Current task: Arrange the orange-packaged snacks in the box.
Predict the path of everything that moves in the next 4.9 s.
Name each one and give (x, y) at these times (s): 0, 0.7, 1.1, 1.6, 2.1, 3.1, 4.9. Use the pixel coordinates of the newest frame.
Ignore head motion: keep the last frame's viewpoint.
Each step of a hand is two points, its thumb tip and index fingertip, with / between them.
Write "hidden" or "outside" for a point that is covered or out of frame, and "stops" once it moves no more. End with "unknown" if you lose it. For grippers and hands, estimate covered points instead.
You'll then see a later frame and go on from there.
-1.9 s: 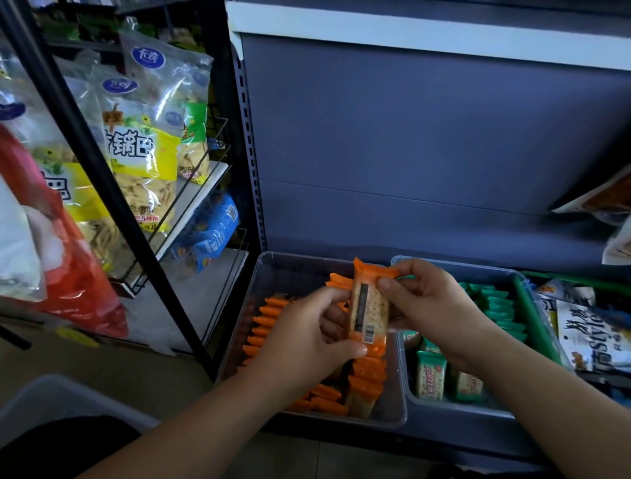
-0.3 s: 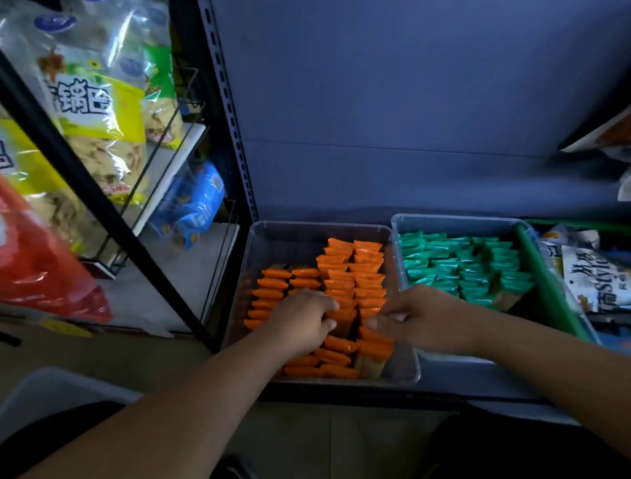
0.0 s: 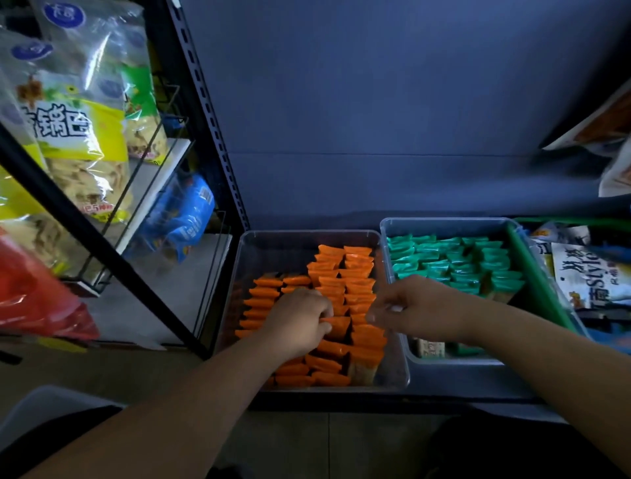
orange cracker packet: (335, 326) (352, 316) (351, 255) (325, 267) (337, 279) (348, 295) (327, 341)
left hand: (327, 320)/(310, 305) (328, 271)/(328, 253) (342, 293)/(339, 276) (346, 279)/(330, 263) (319, 247)/(324, 257) (337, 305)/(345, 297) (331, 317)/(325, 300)
right hand: (366, 314)/(369, 323) (361, 271)/(352, 266) (367, 227)/(367, 228) (340, 249)/(330, 231) (340, 259)/(331, 254) (345, 275)/(341, 269) (350, 301)/(353, 307)

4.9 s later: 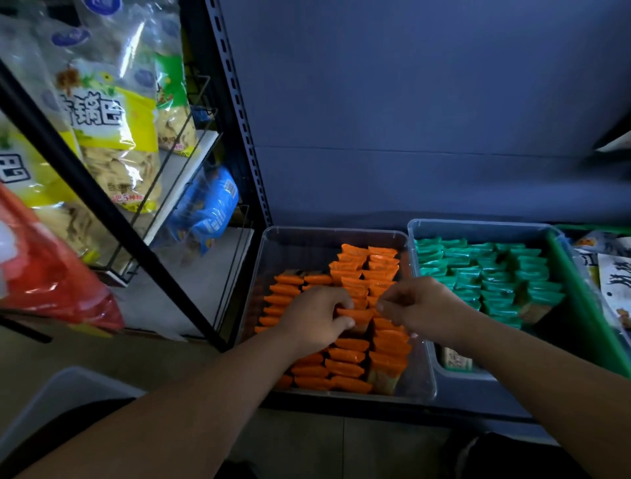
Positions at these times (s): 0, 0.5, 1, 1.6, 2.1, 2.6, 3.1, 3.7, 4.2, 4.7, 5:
orange cracker packet: (357, 318) (360, 321) (374, 263) (348, 274) (366, 286) (371, 249) (366, 281) (352, 331) stops
orange cracker packet: hidden hidden hidden hidden hidden hidden hidden (348, 305) (354, 312) (368, 294) (386, 348)
left hand: (353, 319)/(347, 301) (331, 280)/(340, 274) (365, 303)/(351, 286) (368, 272)/(347, 261) (334, 239)/(338, 262) (374, 288)/(352, 248) (358, 294)/(365, 275) (326, 309)/(329, 298) (351, 312)/(353, 296) (360, 283)/(359, 272) (350, 287)/(361, 291)
right hand: (376, 305)/(378, 311) (355, 276)/(343, 277) (387, 225)/(378, 240) (365, 249)/(354, 222) (364, 264)/(352, 254) (374, 229)/(388, 228) (374, 262)/(365, 250) (347, 324)/(356, 329) (393, 296)/(398, 307) (371, 274)/(366, 266) (372, 289)/(362, 295)

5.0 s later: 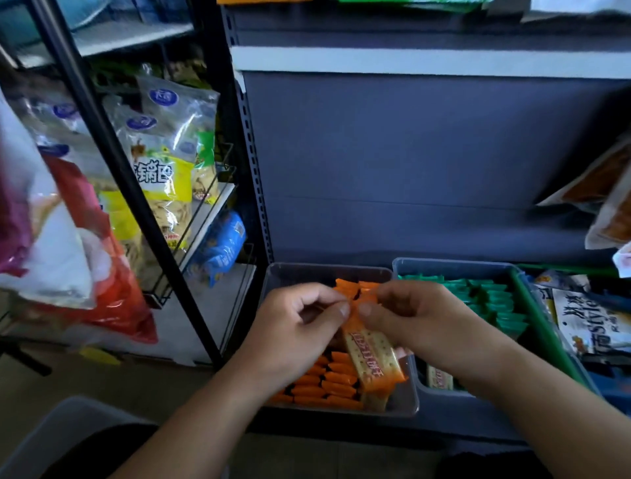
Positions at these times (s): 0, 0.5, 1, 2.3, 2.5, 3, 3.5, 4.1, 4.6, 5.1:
orange cracker packet: (371, 350) (370, 298) (372, 323) (357, 282) (324, 321) (125, 475) outside hidden hidden hidden
orange cracker packet: hidden hidden hidden (340, 342) (340, 342) hidden hidden hidden (347, 321) (347, 325)
left hand: (344, 306)/(353, 309) (358, 303)/(351, 286) (349, 292)/(354, 266) (340, 279)/(343, 279) (299, 314)/(299, 318) (136, 468)/(133, 450) outside (275, 372)/(275, 362) (343, 329)/(340, 311) (347, 332)/(347, 317)
right hand: (360, 306)/(353, 311) (372, 268)/(363, 267) (367, 310)/(357, 300) (375, 284)/(357, 270) (347, 319)/(323, 302) (149, 454)/(143, 447) outside (294, 359)/(302, 364) (371, 312)/(374, 320) (370, 308)/(373, 315)

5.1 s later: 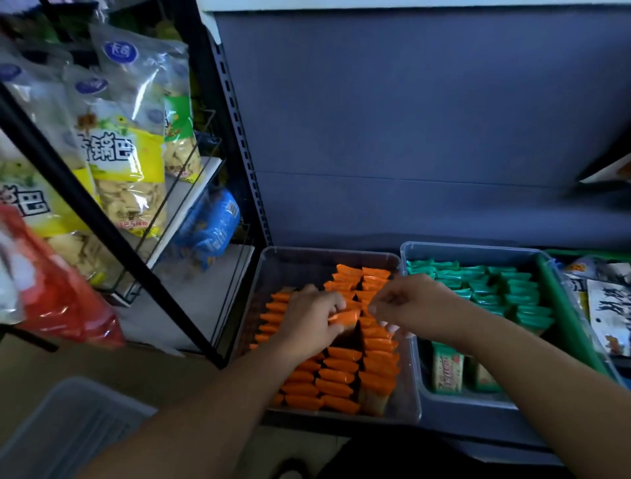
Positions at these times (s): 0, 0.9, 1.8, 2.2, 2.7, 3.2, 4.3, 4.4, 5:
orange cracker packet: (344, 320) (394, 292) (397, 266) (392, 270) (400, 258) (382, 265) (333, 324) (338, 331) (334, 343)
left hand: (346, 325)/(346, 308) (370, 256)/(374, 251) (411, 273)/(383, 246) (403, 269)/(396, 247) (402, 296)/(393, 266) (407, 288)/(376, 268) (314, 308)/(315, 304) (315, 315)/(316, 305) (344, 306)/(344, 293)
right hand: (369, 306)/(372, 315) (399, 260)/(383, 258) (409, 248)/(404, 241) (406, 259)/(393, 249) (415, 240)/(408, 247) (397, 252)/(399, 260) (349, 321)/(349, 319) (355, 322)/(354, 321) (356, 305)/(363, 319)

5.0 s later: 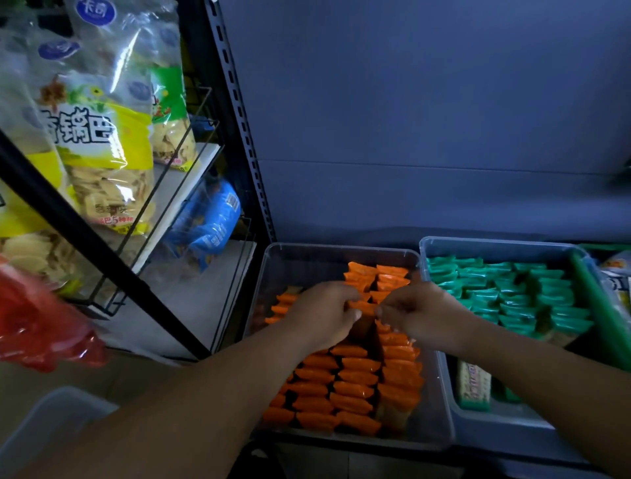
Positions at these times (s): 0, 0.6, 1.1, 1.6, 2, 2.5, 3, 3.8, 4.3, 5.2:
orange cracker packet: (362, 313) (368, 300) (422, 330) (438, 264) (428, 274) (426, 287) (433, 269) (396, 304) (358, 330) (354, 341)
left hand: (360, 310)/(359, 295) (362, 287)/(364, 282) (401, 279)/(407, 269) (428, 304)/(428, 265) (476, 302)/(426, 268) (430, 247)/(419, 256) (446, 324)/(444, 248) (386, 309)/(393, 295) (323, 302)/(325, 299) (369, 288)/(371, 288)
right hand: (376, 310)/(384, 325) (387, 299)/(383, 278) (429, 283)/(416, 287) (467, 221)/(450, 236) (440, 258)/(438, 248) (443, 265)/(434, 250) (456, 237)/(446, 241) (417, 286)/(411, 280) (355, 328)/(363, 325) (366, 294)/(365, 286)

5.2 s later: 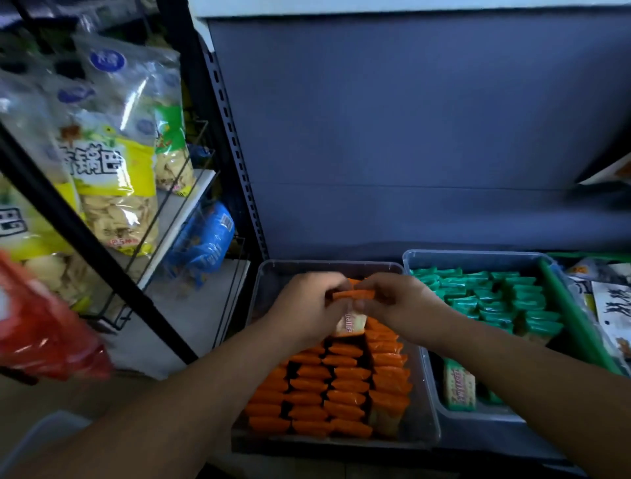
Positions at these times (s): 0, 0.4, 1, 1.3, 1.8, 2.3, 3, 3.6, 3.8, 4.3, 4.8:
orange cracker packet: (351, 313) (380, 321) (402, 284) (402, 291) (383, 304) (388, 311) (378, 304) (349, 306) (349, 327) (342, 337) (342, 337)
left hand: (355, 297)/(357, 298) (359, 278)/(364, 262) (404, 330)/(385, 279) (394, 333)/(391, 280) (398, 301)/(387, 293) (370, 266)/(376, 284) (402, 341)/(374, 312) (318, 301)/(317, 284) (315, 296)/(319, 288) (339, 310)/(340, 299) (329, 279)/(332, 278)
right hand: (352, 304)/(351, 296) (379, 277)/(372, 280) (415, 259)/(411, 254) (414, 267)/(418, 258) (397, 282)/(391, 256) (391, 283)/(387, 276) (372, 293)/(391, 293) (355, 294)/(355, 297) (345, 317)/(345, 322) (363, 302)/(362, 310) (349, 279)/(345, 272)

